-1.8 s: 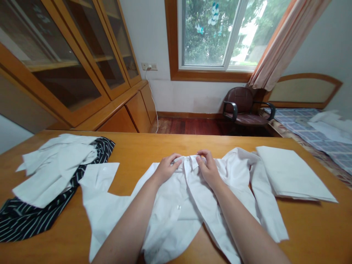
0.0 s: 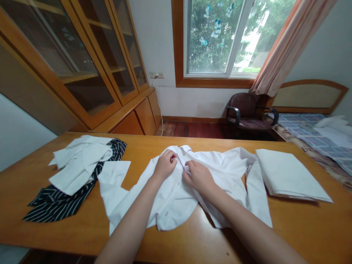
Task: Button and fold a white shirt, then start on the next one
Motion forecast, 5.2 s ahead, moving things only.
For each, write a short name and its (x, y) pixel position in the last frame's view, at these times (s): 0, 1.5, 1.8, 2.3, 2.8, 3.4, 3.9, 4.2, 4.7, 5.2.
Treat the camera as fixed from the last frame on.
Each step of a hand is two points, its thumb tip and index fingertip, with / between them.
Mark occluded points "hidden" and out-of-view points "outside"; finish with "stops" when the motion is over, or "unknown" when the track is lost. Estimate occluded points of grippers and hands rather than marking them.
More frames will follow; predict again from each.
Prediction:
left hand: (173, 159)/(176, 160) (179, 165)/(181, 167) (179, 164)/(181, 166) (181, 165)/(182, 168) (182, 165)/(183, 167) (182, 165)/(184, 164) (182, 164)/(183, 164) stops
right hand: (185, 172)/(185, 168) (187, 165)/(185, 167) (188, 163)/(186, 165) (186, 164)/(184, 166) (184, 166)/(183, 167) stops

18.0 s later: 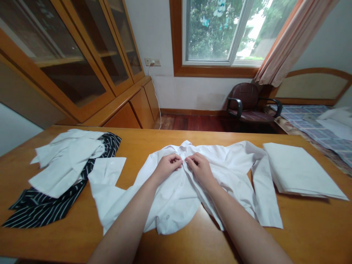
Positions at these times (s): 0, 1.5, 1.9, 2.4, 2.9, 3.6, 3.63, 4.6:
white long-sleeved button-up shirt: (191, 180) (189, 184) (189, 186) (189, 189) (189, 184) (191, 172) (191, 172) (187, 168)
left hand: (184, 162)/(182, 163) (163, 152)/(163, 155) (165, 160)/(169, 155) (168, 166)/(169, 164) (170, 137)/(171, 136) (175, 146)/(178, 142) (176, 149)/(179, 145) (159, 179)/(160, 180)
right hand: (187, 159)/(186, 162) (200, 151)/(200, 152) (196, 158)/(190, 149) (209, 151)/(203, 149) (200, 151)/(203, 148) (203, 150)/(198, 143) (203, 152)/(199, 147) (227, 187)/(226, 190)

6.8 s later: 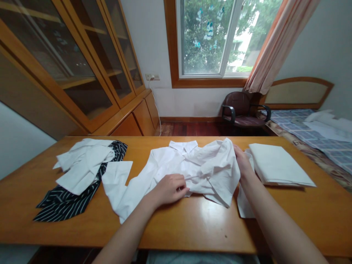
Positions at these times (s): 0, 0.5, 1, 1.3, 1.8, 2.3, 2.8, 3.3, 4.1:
white long-sleeved button-up shirt: (186, 169) (185, 170) (185, 171) (185, 172) (184, 176) (183, 181) (182, 189) (183, 172) (184, 180)
left hand: (187, 188)/(183, 192) (174, 192)/(177, 195) (145, 193)/(136, 200) (155, 181)/(162, 183) (160, 157)/(158, 151) (161, 160)/(162, 159) (157, 148)/(158, 148) (167, 154)/(169, 151) (176, 174)/(179, 169)
right hand: (229, 146)/(226, 146) (220, 159)/(214, 160) (223, 154)/(216, 157) (216, 160)/(216, 165) (214, 190)/(205, 191) (210, 158)/(212, 148) (216, 150)/(214, 151) (210, 157)/(209, 155) (210, 174)/(209, 174)

